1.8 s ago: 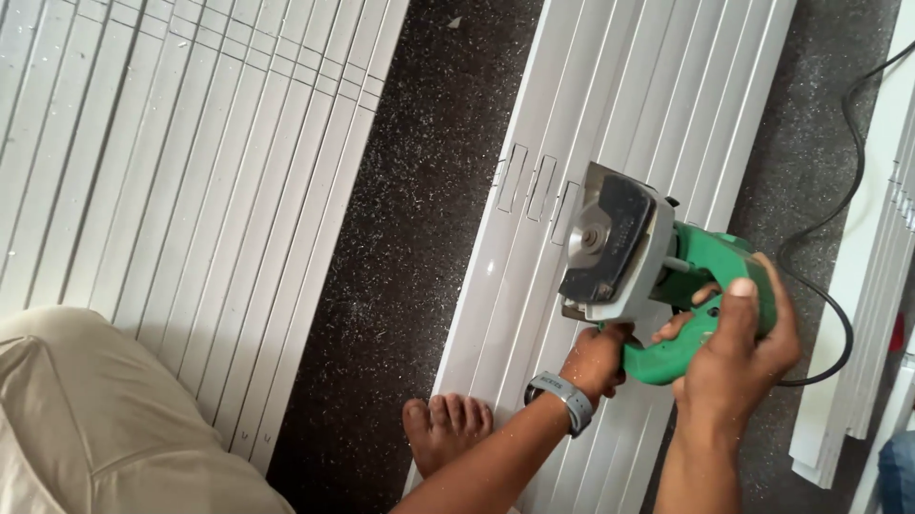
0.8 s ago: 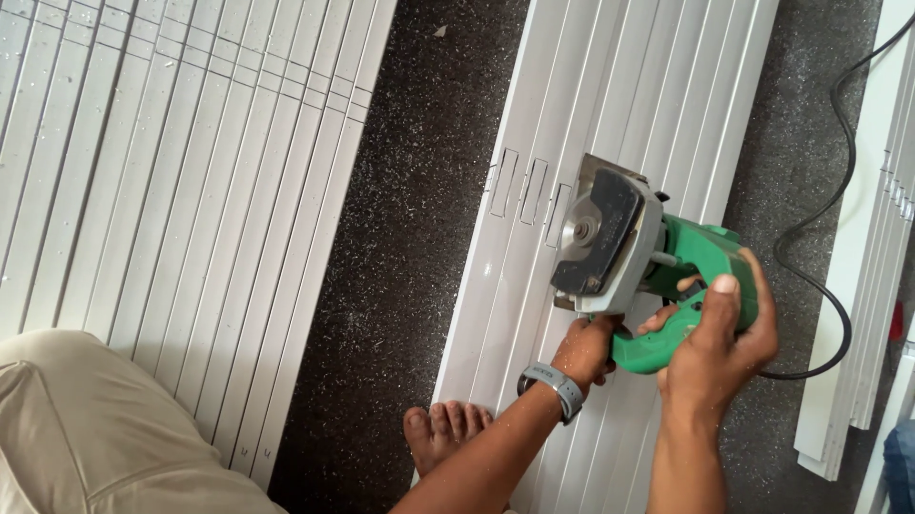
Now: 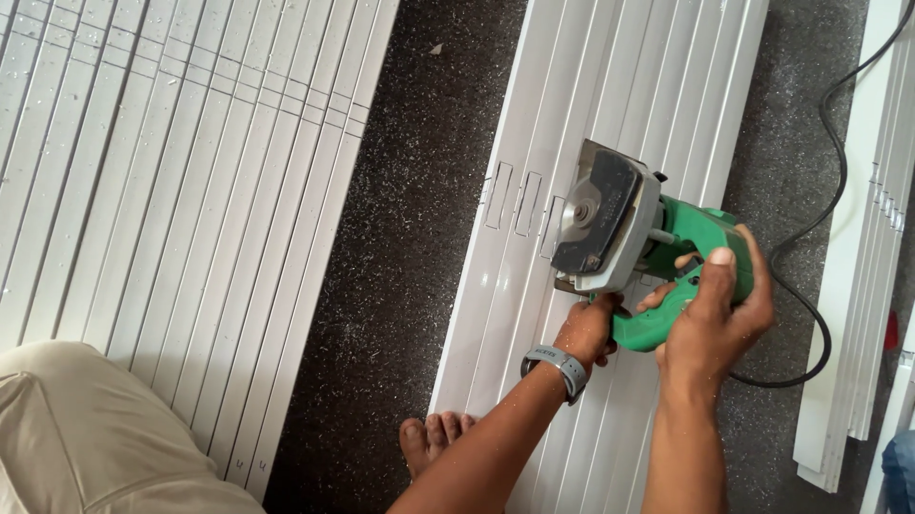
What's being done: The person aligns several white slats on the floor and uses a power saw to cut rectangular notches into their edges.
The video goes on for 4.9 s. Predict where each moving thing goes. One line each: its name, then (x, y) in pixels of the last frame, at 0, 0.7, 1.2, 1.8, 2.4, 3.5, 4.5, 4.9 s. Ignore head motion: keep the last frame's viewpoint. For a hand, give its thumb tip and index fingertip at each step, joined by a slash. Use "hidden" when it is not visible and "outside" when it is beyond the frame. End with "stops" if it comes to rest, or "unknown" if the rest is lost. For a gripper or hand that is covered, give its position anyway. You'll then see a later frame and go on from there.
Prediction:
green circular power saw: (646, 244) (669, 292) (668, 291) (669, 288) (670, 263) (685, 295) stops
left hand: (614, 294)/(623, 318) (627, 348)/(633, 368) (624, 339)/(633, 363) (625, 335)/(626, 355) (627, 310)/(636, 334) (639, 344)/(656, 357) (640, 341)/(644, 356) (634, 339)/(643, 357)
right hand: (719, 252)/(729, 222) (745, 310)/(751, 279) (743, 311)/(751, 280) (742, 313)/(752, 281) (748, 280)/(758, 250) (780, 301)/(785, 269) (777, 295)/(782, 270) (773, 298)/(781, 270)

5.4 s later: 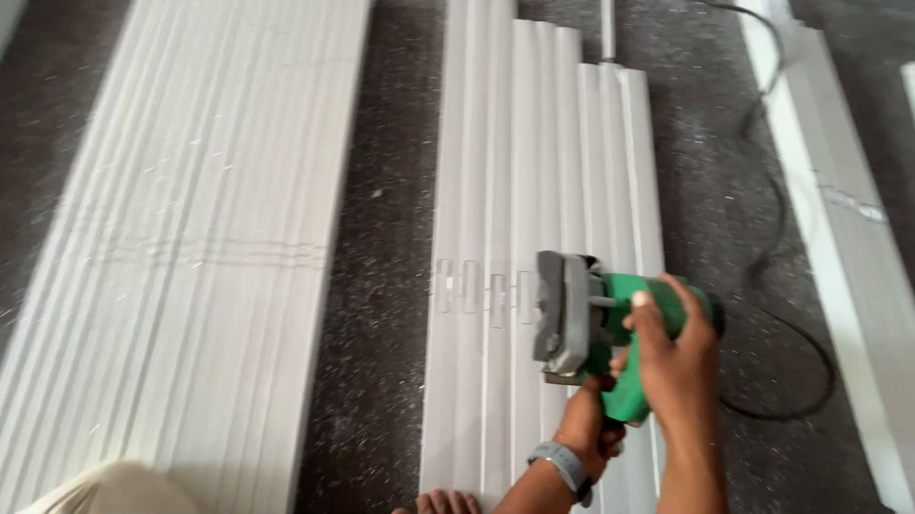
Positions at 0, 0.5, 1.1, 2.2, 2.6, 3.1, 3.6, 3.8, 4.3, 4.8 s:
green circular power saw: (618, 323) (613, 322) (620, 307) (583, 292) (577, 294) (578, 298) (579, 297) (581, 297) (579, 296) (578, 280)
left hand: (608, 382)/(620, 392) (599, 379)/(619, 392) (596, 367)/(622, 385) (586, 347)/(603, 345) (592, 352)/(611, 368) (587, 354)/(610, 375) (585, 352)/(604, 371) (586, 351)/(607, 371) (586, 349)/(607, 369) (585, 332)/(605, 351)
right hand: (637, 300)/(654, 278) (638, 297)/(660, 274) (650, 289)/(665, 269) (590, 260)/(601, 244) (589, 271)/(597, 252) (597, 283)/(607, 261) (595, 286)/(609, 263) (597, 285)/(609, 263) (595, 286)/(609, 262) (592, 268)/(604, 246)

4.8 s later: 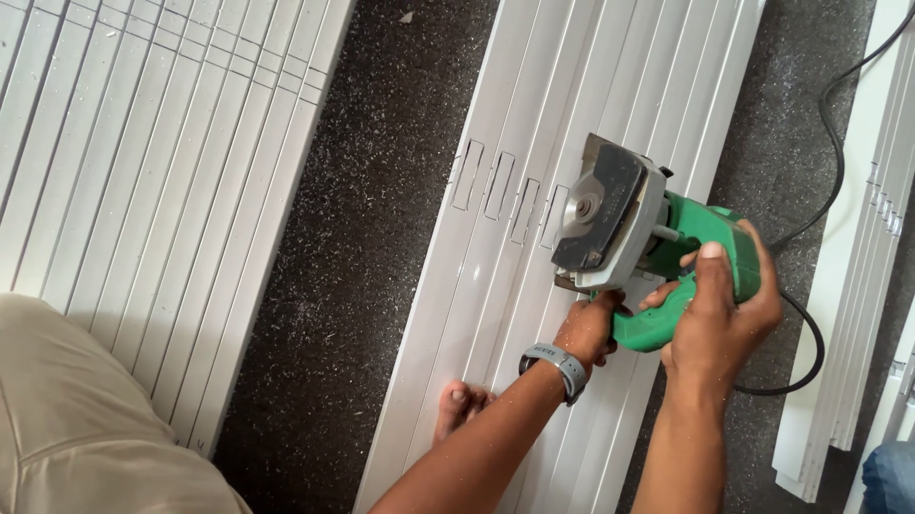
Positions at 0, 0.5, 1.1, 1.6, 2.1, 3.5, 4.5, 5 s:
green circular power saw: (652, 237) (667, 239) (672, 278) (694, 265) (686, 246) (726, 229) (709, 229) (702, 247)
left hand: (617, 290)/(626, 317) (624, 295)/(636, 324) (637, 336)/(644, 360) (558, 365)/(547, 366) (327, 323)/(310, 266) (338, 306)/(317, 246) (342, 310)/(370, 270) (499, 408)/(472, 393)
right hand: (709, 244)/(728, 217) (736, 249)/(755, 221) (736, 285)/(751, 256) (769, 249)/(782, 225) (759, 189)/(768, 174) (832, 143)/(813, 133) (804, 159)/(794, 146) (800, 201)/(788, 185)

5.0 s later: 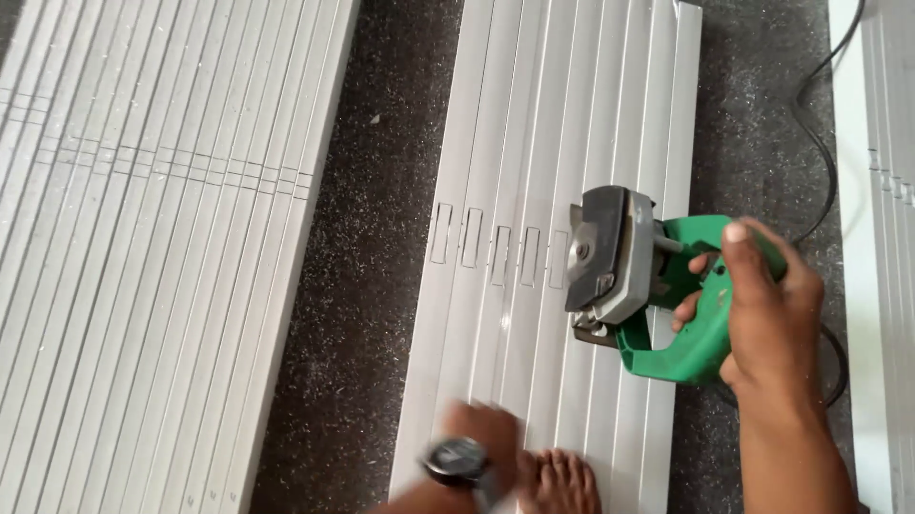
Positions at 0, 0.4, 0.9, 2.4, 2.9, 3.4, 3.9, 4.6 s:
green circular power saw: (666, 277) (672, 280) (679, 286) (673, 265) (668, 254) (692, 291) (675, 279) (675, 271)
left hand: (529, 454)/(503, 443) (661, 353)/(712, 370) (657, 336)/(677, 364) (649, 319)/(667, 347) (646, 305)/(660, 331) (666, 343)/(681, 364) (653, 329)/(667, 354) (652, 320)/(661, 343)
right hand: (727, 229)/(723, 216) (727, 260)/(734, 237) (728, 276)/(735, 252) (721, 273)/(736, 243) (718, 259)/(732, 229) (750, 281)/(759, 256) (729, 279)/(738, 250) (725, 278)/(734, 247)

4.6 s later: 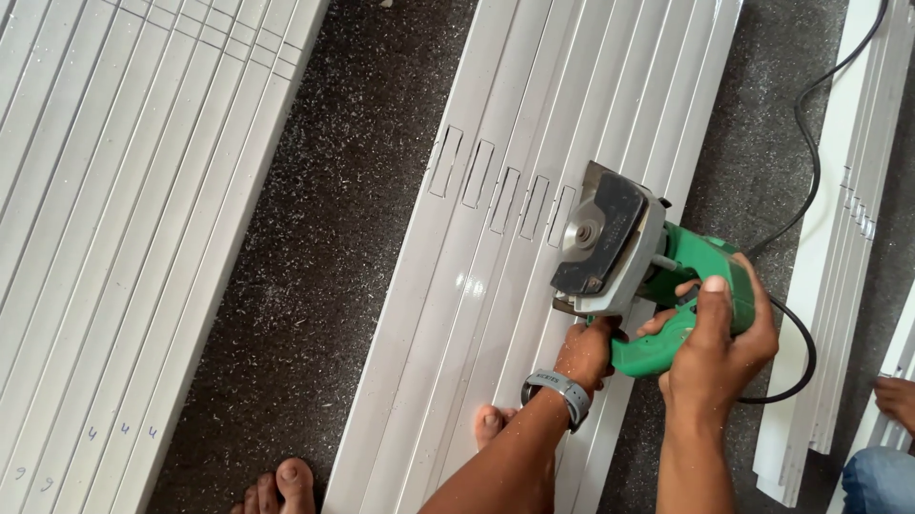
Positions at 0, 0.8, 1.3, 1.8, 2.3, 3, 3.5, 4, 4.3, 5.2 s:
green circular power saw: (650, 266) (659, 251) (686, 300) (665, 290) (658, 287) (660, 276) (670, 262) (680, 302) stops
left hand: (613, 312)/(616, 336) (619, 300)/(618, 321) (636, 351)/(649, 377) (625, 336)/(629, 361) (621, 334)/(625, 357) (624, 323)/(624, 346) (629, 311)/(631, 336) (632, 354)/(638, 376) (634, 343)/(633, 367) (636, 343)/(630, 362)
right hand: (711, 281)/(721, 249) (719, 261)/(734, 234) (761, 301)/(766, 275) (731, 297)/(739, 269) (726, 300)/(738, 270) (726, 290)/(743, 262) (738, 277)/(754, 249) (751, 311)/(759, 282) (749, 312)/(759, 283) (747, 318)/(762, 288)

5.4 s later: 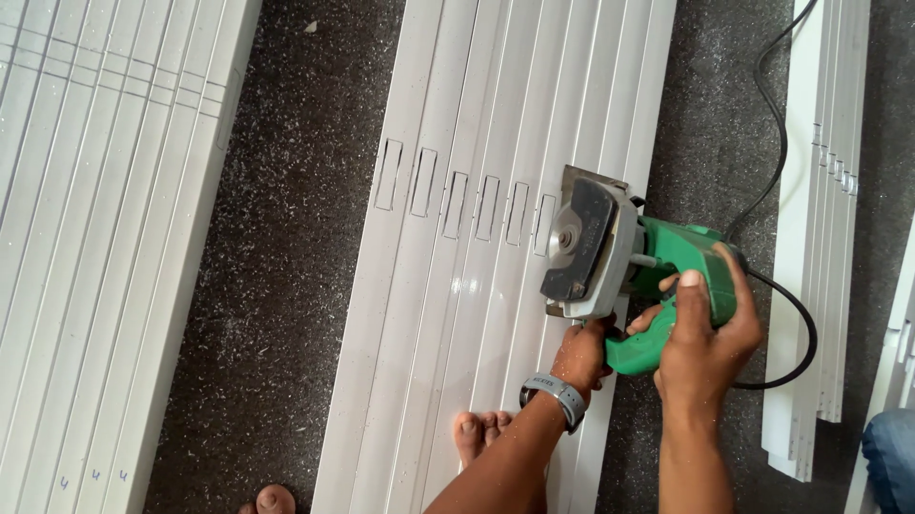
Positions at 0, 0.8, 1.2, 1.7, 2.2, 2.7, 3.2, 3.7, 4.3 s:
green circular power saw: (636, 266) (636, 245) (675, 279) (652, 273) (650, 273) (652, 274) (651, 262) (686, 283) (658, 290)
left hand: (608, 314)/(608, 334) (605, 293)/(616, 315) (633, 329)/(648, 346) (611, 324)/(630, 337) (609, 323)/(628, 341) (611, 319)/(625, 337) (612, 310)/(628, 335) (644, 335)/(656, 366) (627, 336)/(634, 355)
right hand: (689, 273)/(708, 241) (690, 247)/(708, 216) (740, 271)/(748, 239) (708, 278)/(723, 245) (705, 280)/(720, 248) (708, 281)/(724, 248) (710, 271)/(726, 239) (755, 283)/(761, 255) (717, 296)/(725, 266)

